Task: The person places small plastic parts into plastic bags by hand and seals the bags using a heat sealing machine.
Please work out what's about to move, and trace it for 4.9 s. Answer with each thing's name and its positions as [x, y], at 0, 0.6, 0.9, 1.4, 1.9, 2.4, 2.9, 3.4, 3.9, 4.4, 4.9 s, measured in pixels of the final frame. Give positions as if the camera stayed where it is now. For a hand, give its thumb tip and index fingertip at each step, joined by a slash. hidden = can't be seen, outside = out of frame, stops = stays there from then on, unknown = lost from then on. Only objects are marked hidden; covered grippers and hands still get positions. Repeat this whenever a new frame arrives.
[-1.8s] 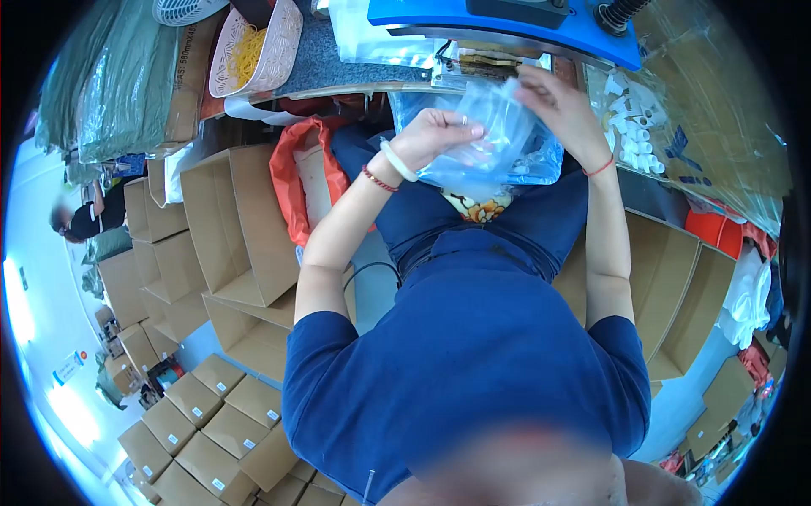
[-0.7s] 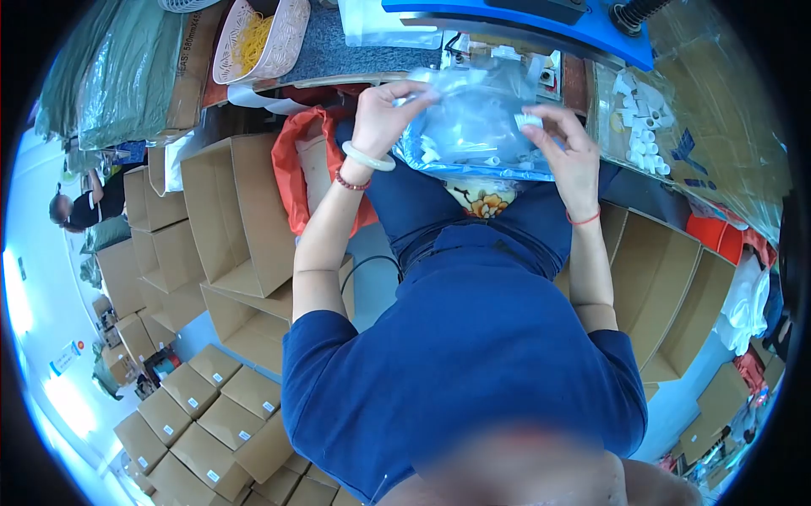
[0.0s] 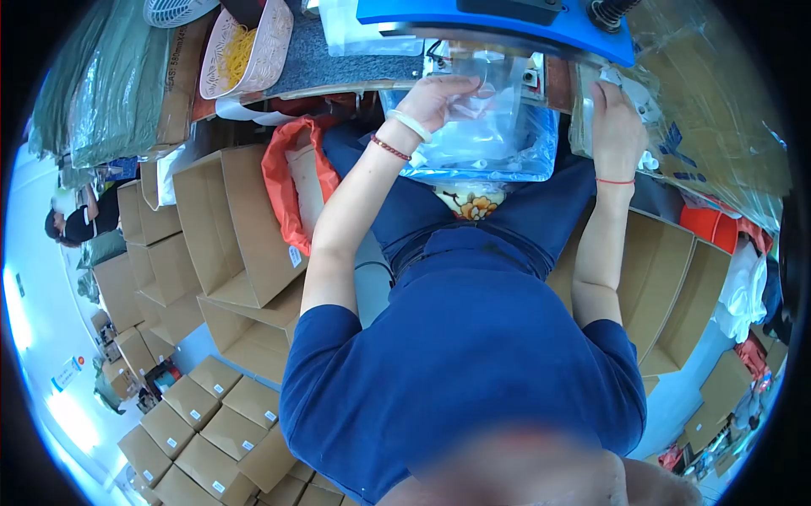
clear plastic bag: hidden [378, 67] [427, 92] [479, 142] [482, 104] [471, 105] hidden hidden hidden hidden hidden
clear plastic bag: hidden hidden hidden hidden hidden hidden [377, 75] [462, 126] [479, 120] [480, 127] [476, 104]
white plastic spout: hidden [606, 100] [490, 121] [505, 96] hidden hidden hidden hidden hidden hidden hidden
white plastic spout: hidden hidden hidden hidden hidden hidden [570, 96] [494, 100] [514, 83] [493, 71] hidden
left hand: [473, 87]/[485, 89] [390, 87]/[389, 67] [403, 103]/[399, 94] [467, 131]/[474, 135] [448, 71]/[452, 71] [388, 37]/[382, 10] [384, 85]/[383, 76] [453, 128]/[457, 122] [467, 121]/[469, 117] [470, 115]/[481, 114] [419, 62]/[410, 53]
right hand: [586, 90]/[591, 78] [591, 100]/[602, 94] [495, 134]/[496, 112] [506, 109]/[504, 93] [593, 90]/[598, 74] [591, 87]/[592, 72] [566, 107]/[572, 89] [500, 107]/[498, 85] [512, 93]/[512, 74] [534, 93]/[530, 79] [594, 92]/[599, 76]

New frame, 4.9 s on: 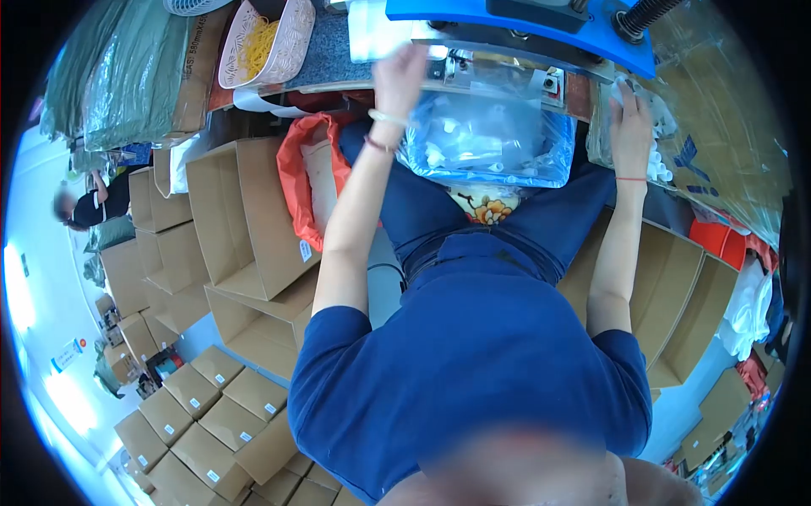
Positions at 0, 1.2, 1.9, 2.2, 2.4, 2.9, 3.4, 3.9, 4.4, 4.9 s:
clear plastic bag: hidden [504, 125] [499, 103] [499, 103] hidden hidden hidden hidden hidden hidden
clear plastic bag: hidden hidden [405, 71] [453, 99] [482, 125] [506, 110] [500, 106] hidden hidden hidden
clear plastic bag: hidden hidden hidden hidden hidden hidden [407, 65] [475, 127] [503, 118] [504, 113]
white plastic spout: [618, 92] [515, 69] [509, 64] [506, 62] hidden hidden hidden hidden hidden hidden
white plastic spout: hidden hidden [632, 109] [516, 119] [503, 99] [520, 64] hidden hidden hidden hidden
white plastic spout: hidden hidden hidden hidden hidden hidden [623, 93] [507, 105] [512, 63] hidden
left hand: [442, 62]/[433, 53] [495, 109]/[506, 111] [417, 88]/[418, 73] [436, 109]/[433, 98] [466, 127]/[468, 116] [497, 89]/[508, 90] [421, 82]/[421, 67] [457, 125]/[456, 115] [493, 92]/[506, 94] [423, 61]/[411, 37]
right hand: [613, 101]/[618, 86] [567, 90]/[572, 78] [624, 109]/[632, 99] [524, 132]/[523, 116] [517, 117]/[518, 93] [621, 96]/[624, 89] [616, 102]/[624, 90] [511, 121]/[515, 96] [590, 91]/[590, 81] [614, 96]/[624, 89]

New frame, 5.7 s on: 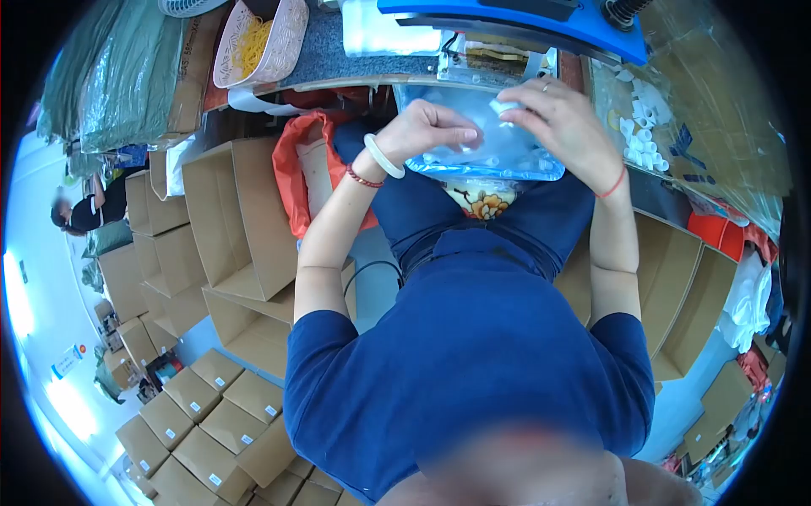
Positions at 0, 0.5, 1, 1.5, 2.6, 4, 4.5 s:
clear plastic bag: [482, 139] [500, 108] [497, 105] hidden hidden hidden hidden
clear plastic bag: hidden hidden [396, 67] [477, 126] [510, 108] hidden hidden
white plastic spout: hidden hidden [597, 100] [508, 103] hidden hidden hidden
left hand: [472, 135]/[477, 134] [477, 85]/[485, 82] [395, 81]/[397, 73] [465, 123]/[468, 116] [483, 143]/[486, 116] [402, 112]/[405, 112] [404, 110]/[404, 112]
right hand: [513, 111]/[511, 93] [616, 117]/[622, 106] [583, 109]/[589, 94] [516, 111]/[514, 89] [601, 79]/[602, 72] [600, 81]/[606, 72] [522, 13]/[523, 6]

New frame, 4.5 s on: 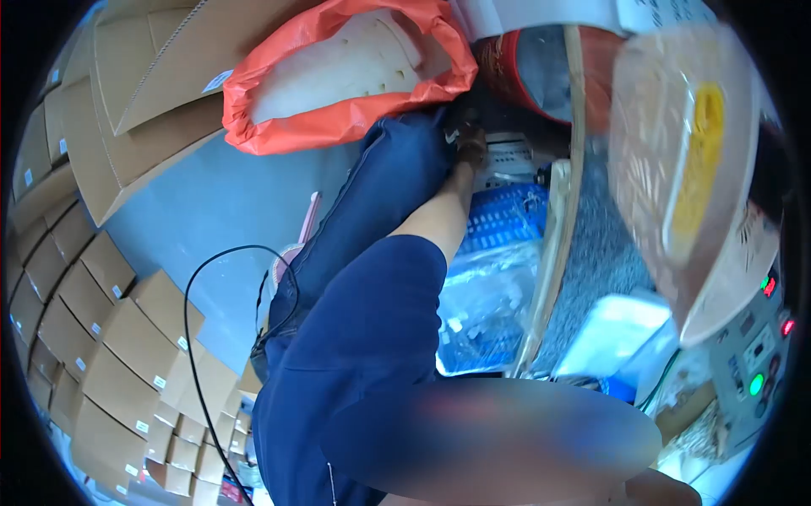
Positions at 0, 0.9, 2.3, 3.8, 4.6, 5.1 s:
clear plastic bag: hidden hidden hidden [538, 382] [464, 441] [494, 412]
left hand: [481, 128]/[476, 124] [492, 99]/[485, 90] [483, 173]/[482, 168] [526, 398]/[537, 397] [456, 450]/[458, 440] [501, 432]/[501, 423]
right hand: [595, 350]/[603, 347] [632, 307]/[639, 304] [537, 420]/[543, 415] [502, 460]/[510, 458] [487, 478]/[498, 469] [513, 435]/[521, 434]

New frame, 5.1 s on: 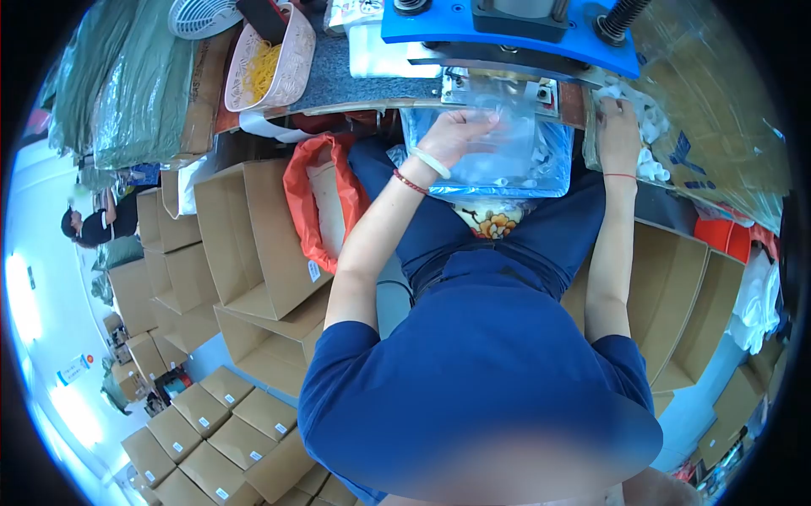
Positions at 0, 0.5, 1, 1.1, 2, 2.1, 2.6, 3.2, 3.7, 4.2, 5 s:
clear plastic bag: hidden [391, 87] [475, 134] [486, 153] [501, 122] [501, 122] hidden hidden hidden hidden hidden
clear plastic bag: hidden hidden hidden hidden hidden [395, 73] [471, 123] [503, 122] [500, 119] [500, 119] hidden
clear plastic bag: hidden hidden hidden hidden hidden hidden hidden hidden [398, 76] [441, 105] [502, 126]
white plastic spout: hidden [618, 116] [518, 115] [507, 129] hidden hidden hidden hidden hidden hidden hidden
white plastic spout: hidden hidden hidden hidden hidden hidden [519, 122] [511, 72] [506, 74] [501, 77] hidden
white plastic spout: hidden hidden hidden hidden hidden hidden hidden hidden hidden [573, 123] [504, 76]
left hand: [487, 116]/[495, 117] [406, 103]/[406, 91] [459, 144]/[460, 134] [472, 149]/[474, 142] [421, 75]/[408, 53] [426, 102]/[421, 76] [451, 134]/[451, 126] [492, 102]/[503, 104] [423, 97]/[417, 77] [423, 121]/[420, 112] [489, 114]/[500, 114]
right hand: [604, 111]/[605, 99] [618, 118]/[618, 99] [520, 134]/[525, 113] [518, 137]/[518, 116] [609, 112]/[612, 102] [614, 114]/[617, 106] [519, 138]/[521, 119] [589, 100]/[589, 88] [606, 108]/[610, 92] [574, 132]/[576, 111] [593, 110]/[595, 96]

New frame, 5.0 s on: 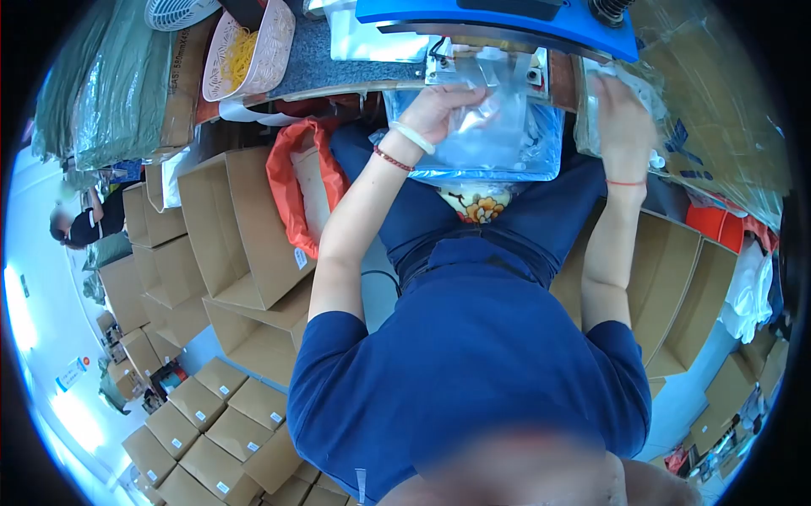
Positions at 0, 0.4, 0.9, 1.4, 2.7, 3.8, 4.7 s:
clear plastic bag: hidden hidden [378, 80] [457, 119] [489, 106] hidden hidden
clear plastic bag: hidden hidden hidden hidden [374, 77] [492, 110] hidden
left hand: [475, 96]/[486, 95] [406, 55]/[395, 43] [392, 88]/[386, 81] [455, 122]/[454, 115] [385, 90]/[384, 83] [451, 80]/[453, 77] [435, 114]/[431, 104]
right hand: [586, 93]/[589, 79] [596, 84]/[603, 74] [593, 103]/[595, 96] [503, 110]/[509, 86] [579, 116]/[576, 93] [598, 91]/[598, 73] [523, 132]/[524, 113]

